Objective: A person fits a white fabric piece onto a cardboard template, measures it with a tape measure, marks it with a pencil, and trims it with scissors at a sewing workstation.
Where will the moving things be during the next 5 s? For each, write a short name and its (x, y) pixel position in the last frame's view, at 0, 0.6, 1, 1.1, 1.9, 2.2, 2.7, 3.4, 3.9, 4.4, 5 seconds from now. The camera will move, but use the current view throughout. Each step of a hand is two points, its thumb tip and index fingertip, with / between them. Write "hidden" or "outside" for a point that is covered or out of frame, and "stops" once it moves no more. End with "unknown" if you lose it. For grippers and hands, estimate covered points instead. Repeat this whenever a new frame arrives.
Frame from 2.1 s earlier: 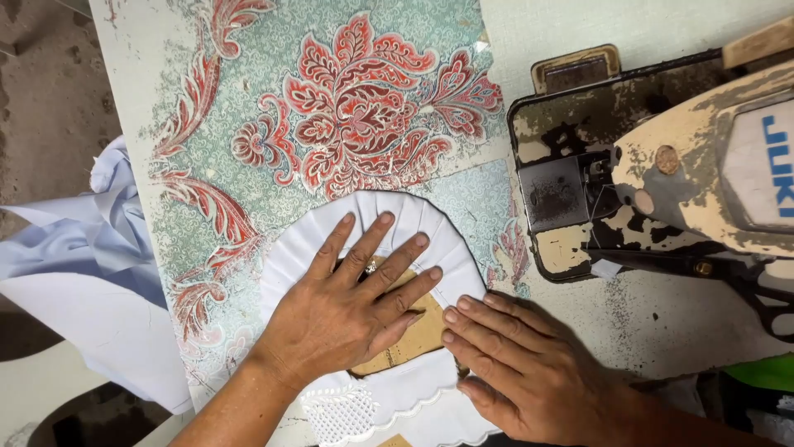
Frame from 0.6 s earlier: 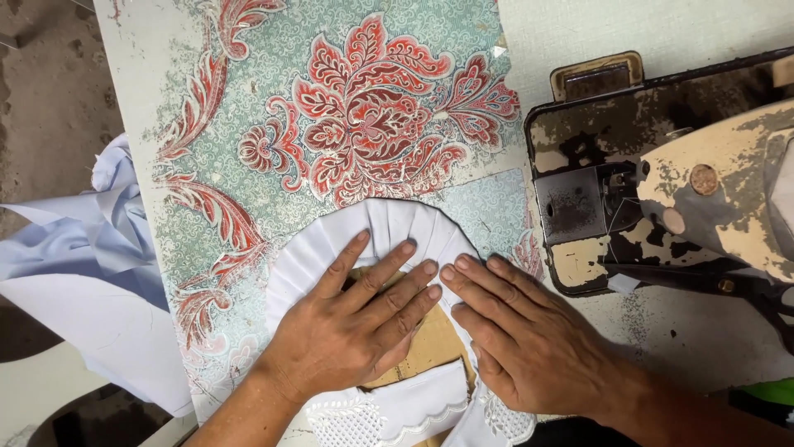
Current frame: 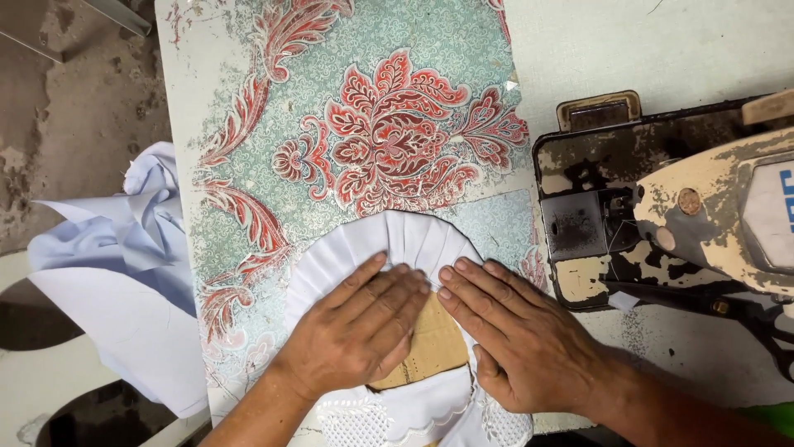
white pleated fabric cover with lace trim: (395, 238) (390, 238) (395, 238) (395, 238) (387, 241) (385, 246) (384, 252) (370, 261) (369, 251) stops
left hand: (415, 326)/(428, 292) (413, 315)/(418, 283) (412, 316)/(415, 290) (412, 314)/(416, 289) (394, 314)/(397, 281) (389, 300)/(387, 283) (384, 304)/(384, 292) (349, 331)/(359, 300) (344, 335)/(354, 305) (325, 329)/(318, 296) (349, 358)/(327, 311)
right hand: (481, 343)/(438, 292) (476, 347)/(435, 291) (449, 351)/(428, 289) (451, 352)/(427, 288) (423, 334)/(404, 273) (422, 338)/(399, 279) (427, 330)/(399, 295) (416, 334)/(384, 294) (411, 337)/(360, 306) (412, 339)/(366, 307) (403, 342)/(346, 302)

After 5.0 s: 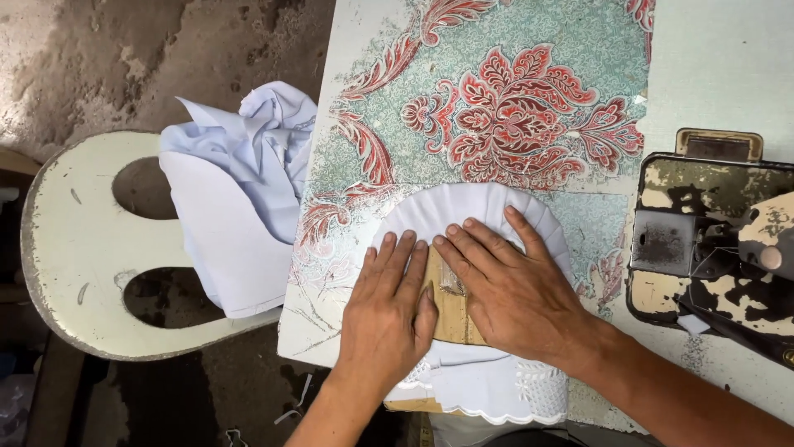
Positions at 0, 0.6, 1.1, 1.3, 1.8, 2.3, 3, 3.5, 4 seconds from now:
white pleated fabric cover with lace trim: (471, 205) (466, 205) (467, 204) (456, 204) (412, 221) (418, 210) (454, 211) (462, 213) (427, 225)
left hand: (429, 289)/(423, 243) (408, 307)/(414, 257) (409, 314)/(418, 260) (412, 315)/(419, 261) (444, 291)/(430, 240) (446, 271)/(449, 262) (431, 321)/(425, 285) (426, 326)/(424, 293) (408, 318)/(401, 281)

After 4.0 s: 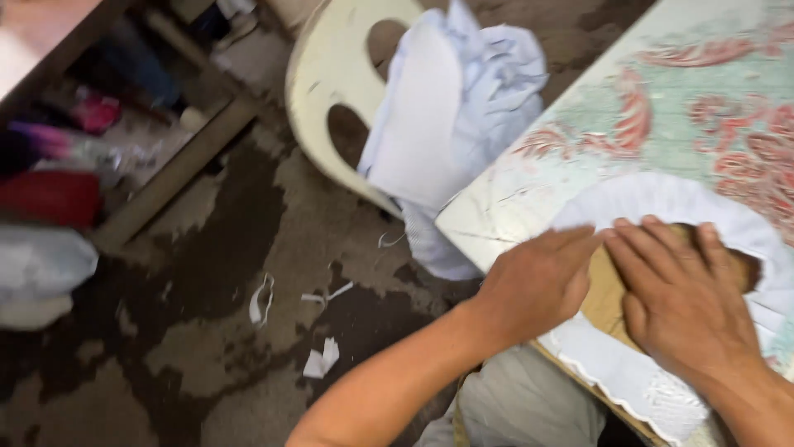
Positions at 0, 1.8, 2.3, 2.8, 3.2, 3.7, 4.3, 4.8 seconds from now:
white pleated fabric cover with lace trim: (664, 201) hidden outside (771, 302) (733, 268) (732, 261) (718, 256) (687, 310)
brown cardboard template: (610, 298) (610, 298) (610, 298) (610, 298) (610, 298) (610, 298) (637, 326) (606, 366)

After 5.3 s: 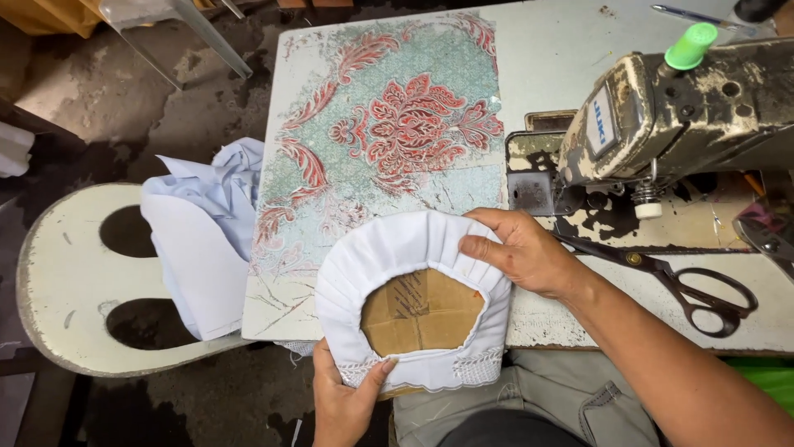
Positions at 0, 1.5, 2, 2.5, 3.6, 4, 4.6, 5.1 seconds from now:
white pleated fabric cover with lace trim: (416, 242) (403, 232) (400, 234) (402, 235) (410, 227) (404, 200) (398, 203) (401, 206)
brown cardboard template: (419, 313) (407, 312) (408, 318) (409, 318) (410, 311) (403, 281) (409, 280) (417, 285)
left hand: (388, 362)/(348, 336) (390, 359)/(357, 346) (390, 360)/(357, 346) (389, 357)/(358, 347) (387, 360)/(340, 339) (388, 332)/(345, 305) (348, 311)/(283, 257) (323, 295)/(314, 259)
right hand: (459, 243)/(450, 244) (448, 290)/(440, 240) (457, 302)/(436, 250) (459, 309)/(436, 258) (469, 298)/(466, 228) (452, 262)/(461, 207) (457, 259)/(467, 194) (462, 254)/(470, 195)

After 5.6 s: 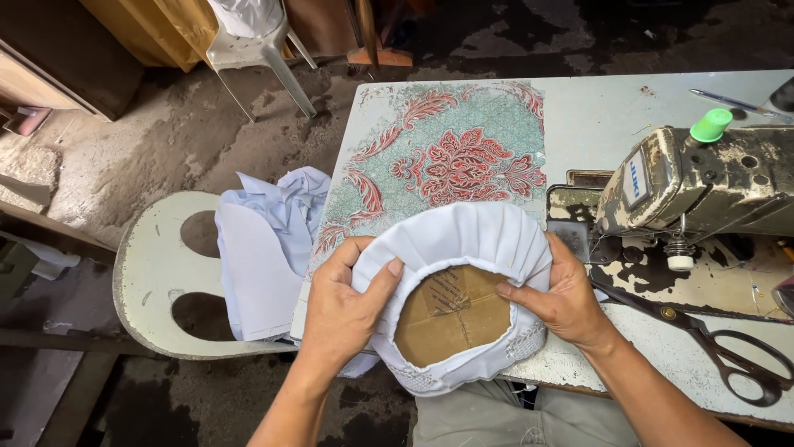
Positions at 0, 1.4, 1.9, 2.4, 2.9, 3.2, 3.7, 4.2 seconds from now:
white pleated fabric cover with lace trim: (454, 233) (479, 255) (475, 260) (473, 259) (477, 260) (482, 258) (476, 256) (491, 260)
brown cardboard template: (453, 313) (489, 326) (479, 305) stops
left hand: (397, 262)/(393, 252) (501, 281)/(499, 304) (498, 289)/(493, 299) (497, 288)/(486, 304) (495, 288)/(485, 304) (498, 285)/(487, 303) (462, 409)/(443, 345) (436, 403)/(441, 365)
right hand: (497, 292)/(511, 238) (505, 335)/(550, 303) (507, 342)/(515, 299) (512, 344)/(509, 305) (520, 372)/(510, 338) (530, 375)/(517, 347) (516, 442)/(504, 390) (511, 394)/(500, 396)

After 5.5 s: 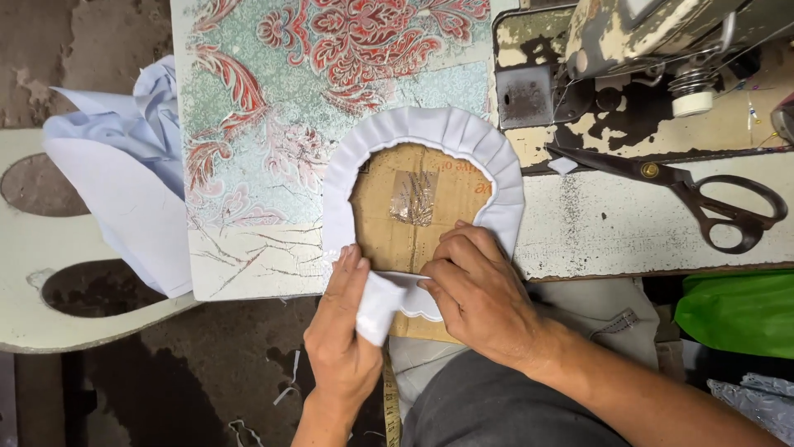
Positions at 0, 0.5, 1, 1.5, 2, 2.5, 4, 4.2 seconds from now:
large black tailor's scissors: (661, 174) (661, 174) (661, 174) (661, 174) (661, 174) (656, 182) (478, 282) (484, 248)
left hand: (371, 302)/(367, 266) (408, 308)/(411, 268) (404, 326)/(399, 294) (399, 303)/(404, 283) (412, 322)/(410, 298) (422, 324)/(415, 299) (434, 323)/(429, 291) (431, 318)/(426, 291)
right hand: (427, 274)/(427, 273) (450, 281)/(431, 273) (460, 281)/(442, 276) (463, 293)/(441, 277) (523, 291)/(501, 277) (648, 195)/(640, 174) (472, 290)/(490, 295) (480, 266)/(510, 275)

